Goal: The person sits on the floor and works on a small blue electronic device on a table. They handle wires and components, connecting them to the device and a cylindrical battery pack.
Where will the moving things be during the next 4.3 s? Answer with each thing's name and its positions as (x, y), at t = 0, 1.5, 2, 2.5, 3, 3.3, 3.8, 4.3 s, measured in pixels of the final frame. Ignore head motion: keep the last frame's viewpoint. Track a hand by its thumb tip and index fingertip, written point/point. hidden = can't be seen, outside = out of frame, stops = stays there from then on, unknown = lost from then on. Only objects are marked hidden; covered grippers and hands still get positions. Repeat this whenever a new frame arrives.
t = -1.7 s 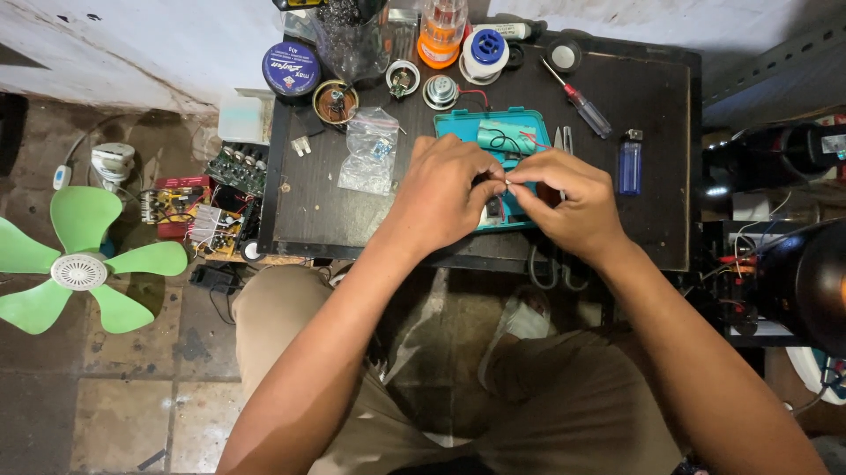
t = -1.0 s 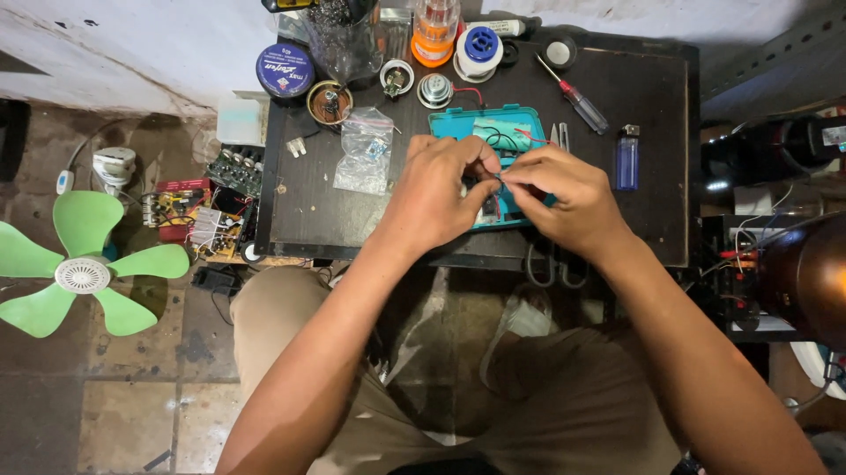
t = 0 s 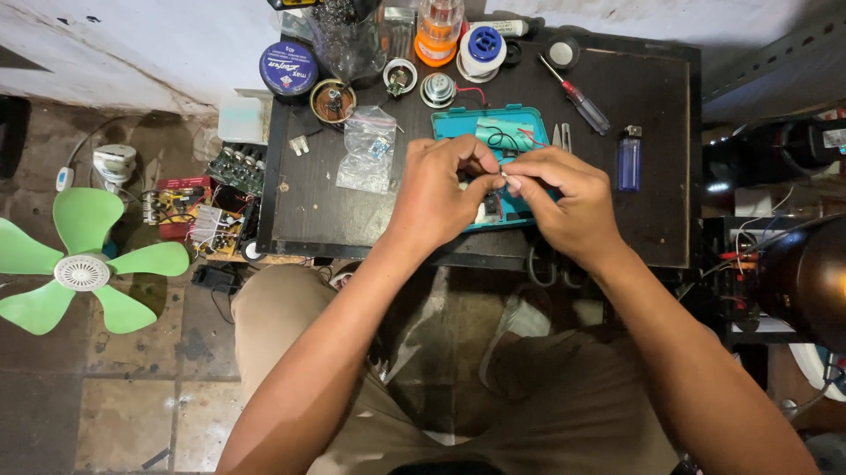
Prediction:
left hand: (502, 183)/(494, 172) (495, 180)/(498, 180) (484, 177)/(498, 176) (494, 175)/(499, 175) (498, 173)/(501, 175) (495, 162)/(495, 161) (493, 163)/(497, 149) (491, 163)/(496, 152)
right hand: (511, 173)/(503, 172) (508, 175)/(503, 167) (507, 176)/(507, 171) (505, 178)/(503, 173) (512, 177)/(518, 158) (513, 177)/(527, 157) (510, 180)/(527, 152) (511, 176)/(527, 145)

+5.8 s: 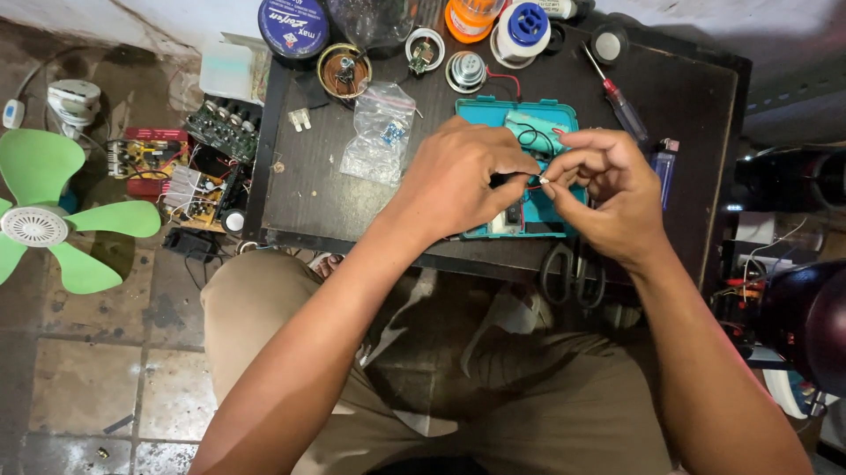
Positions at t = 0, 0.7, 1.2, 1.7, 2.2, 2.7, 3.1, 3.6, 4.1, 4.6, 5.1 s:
left hand: (526, 176)/(538, 174) (523, 176)/(513, 188) (524, 175)/(515, 187) (527, 176)/(516, 188) (524, 174)/(510, 190) (531, 176)/(524, 185) (538, 174)/(529, 185) (533, 174)/(524, 185) (538, 177)/(533, 183) stops

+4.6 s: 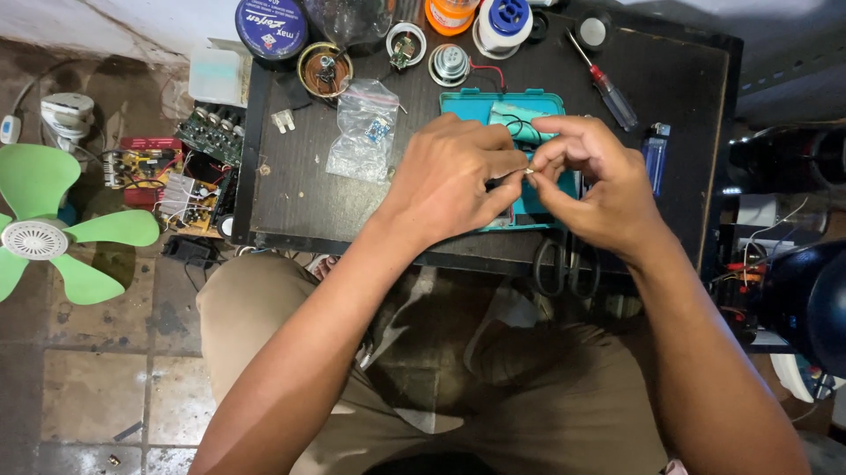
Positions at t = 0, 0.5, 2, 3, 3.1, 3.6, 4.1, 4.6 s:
left hand: (526, 163)/(516, 176) (520, 164)/(520, 173) (490, 236)/(497, 213) (427, 172)/(438, 158) (434, 180)/(443, 160) (455, 194)/(451, 163) (509, 164)/(519, 151) (515, 170)/(516, 162)

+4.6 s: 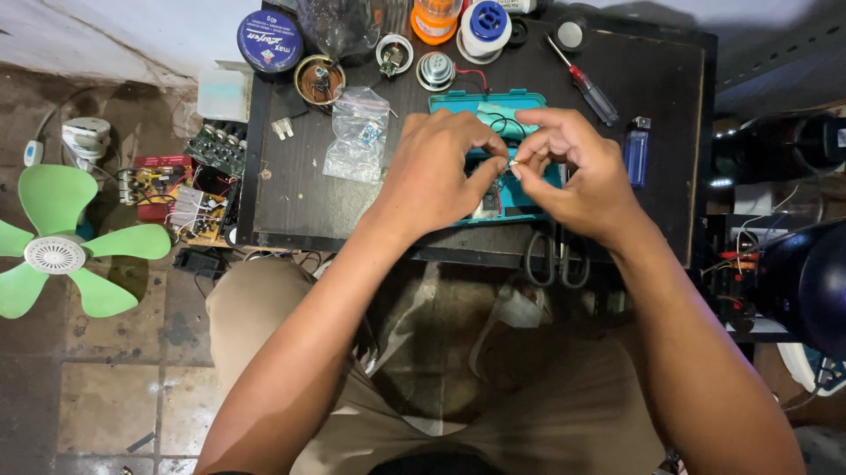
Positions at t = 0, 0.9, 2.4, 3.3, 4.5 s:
left hand: (498, 164)/(499, 156) (500, 162)/(496, 166) (484, 141)/(497, 129) (437, 138)/(443, 133) (446, 207)/(432, 159)
right hand: (515, 165)/(518, 116) (515, 166)/(516, 115) (512, 165)/(509, 155) (509, 164)/(502, 163) (510, 166)/(503, 163)

